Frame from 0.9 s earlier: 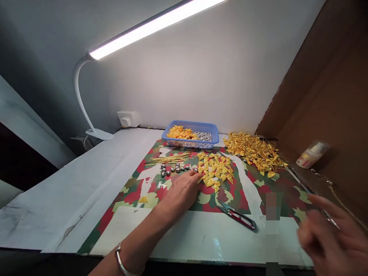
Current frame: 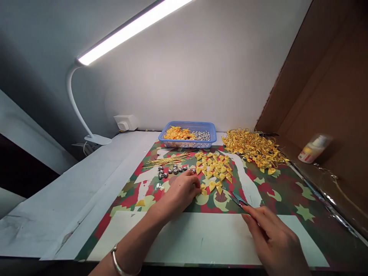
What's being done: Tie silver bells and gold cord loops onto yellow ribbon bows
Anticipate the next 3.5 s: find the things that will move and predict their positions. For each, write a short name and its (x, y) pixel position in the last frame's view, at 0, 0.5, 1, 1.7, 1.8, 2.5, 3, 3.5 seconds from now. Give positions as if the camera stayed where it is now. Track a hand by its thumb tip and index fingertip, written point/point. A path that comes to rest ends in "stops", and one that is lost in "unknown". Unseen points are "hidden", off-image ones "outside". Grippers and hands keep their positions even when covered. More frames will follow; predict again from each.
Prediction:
yellow ribbon bow: (202, 189) (207, 239) (185, 249) (174, 235) (175, 235) (175, 252) (179, 258) (179, 258)
needle with thread: hidden hidden hidden (178, 241) (178, 240) (187, 246) hidden hidden
left hand: (204, 186)/(204, 180) (205, 235)/(208, 240) (184, 242)/(183, 243) (171, 243)/(168, 230) (171, 243)/(167, 230) (171, 238)/(172, 244) (173, 245)/(177, 252) (175, 243)/(178, 253)
right hand: (245, 216)/(241, 209) (212, 226)/(211, 245) (195, 229)/(189, 248) (191, 246)/(178, 245) (190, 248)/(176, 245) (191, 251)/(182, 260) (190, 253)/(181, 263) (192, 254)/(178, 257)

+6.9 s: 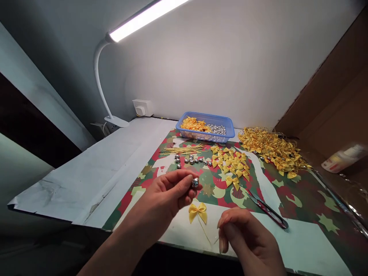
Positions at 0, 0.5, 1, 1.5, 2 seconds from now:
silver bell: (195, 183) (206, 216) (199, 215) (198, 213) (205, 222)
needle with thread: (218, 228) (210, 215) (213, 226) (206, 224) (209, 223)
left hand: (198, 175)/(199, 182) (208, 206)/(212, 208) (204, 213)/(202, 212) (200, 211)/(200, 201) (212, 225)/(213, 215)
right hand: (226, 219)/(221, 229) (221, 226)/(207, 215) (220, 224)/(215, 236) (214, 228)/(206, 237) (212, 223)/(210, 231)

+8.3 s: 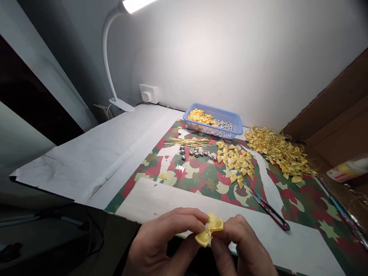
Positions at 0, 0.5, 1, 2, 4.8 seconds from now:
yellow ribbon bow: (209, 228) (205, 225) (207, 226) (207, 216) (204, 222)
needle with thread: hidden hidden hidden (224, 176) (255, 205)
left hand: (201, 235)/(211, 236) (193, 229)/(202, 226) (199, 229)/(211, 237) (208, 209)/(206, 218) (204, 218)/(199, 227)

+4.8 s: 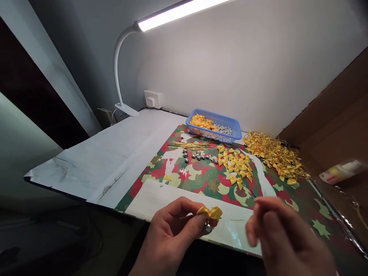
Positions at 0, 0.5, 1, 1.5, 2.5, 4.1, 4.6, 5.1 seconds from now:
yellow ribbon bow: (210, 214) (214, 229) (208, 224) (213, 235) (214, 209) hidden hidden (213, 202)
silver bell: (207, 228) (210, 226) (210, 233) (209, 224) (209, 212) hidden hidden (212, 207)
needle with thread: (254, 199) (258, 159) hidden hidden (254, 176) hidden hidden (232, 184)
left hand: (211, 210)/(206, 219) (214, 223)/(208, 238) (219, 233)/(209, 209) (218, 235)/(211, 194) (214, 202)/(213, 211) (204, 142)/(204, 138) (212, 145)/(212, 140) (234, 152)/(227, 160)
right hand: (265, 208)/(256, 203) (263, 165)/(262, 161) (215, 217)/(218, 240) (226, 218)/(213, 216) (265, 189)/(254, 176) unknown

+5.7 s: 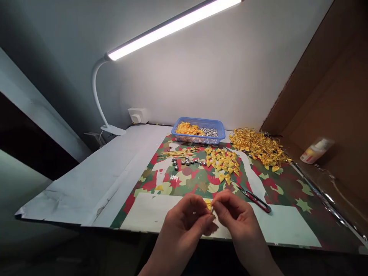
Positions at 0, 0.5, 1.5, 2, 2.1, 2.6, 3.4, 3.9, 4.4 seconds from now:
gold cord: (212, 212) (210, 233) (204, 215) (204, 216) (204, 216) (203, 216) (205, 223) (205, 224) (202, 225)
needle with thread: (212, 205) (215, 201) (204, 208) hidden hidden hidden hidden hidden hidden
left hand: (216, 216)/(208, 215) (215, 249)/(219, 258) (207, 215)/(204, 233) (209, 220)/(211, 234) (208, 216)/(209, 235) (207, 218)/(210, 232) (203, 222)/(203, 242) (199, 225)/(201, 247) (196, 219)/(199, 237)
right hand: (213, 201)/(212, 211) (215, 194)/(213, 201) (213, 216)/(204, 206) (204, 221)/(197, 205) (205, 220)/(197, 206) (220, 206)/(211, 201) (207, 220)/(205, 228) (208, 224)/(207, 232) (211, 225)/(205, 233)

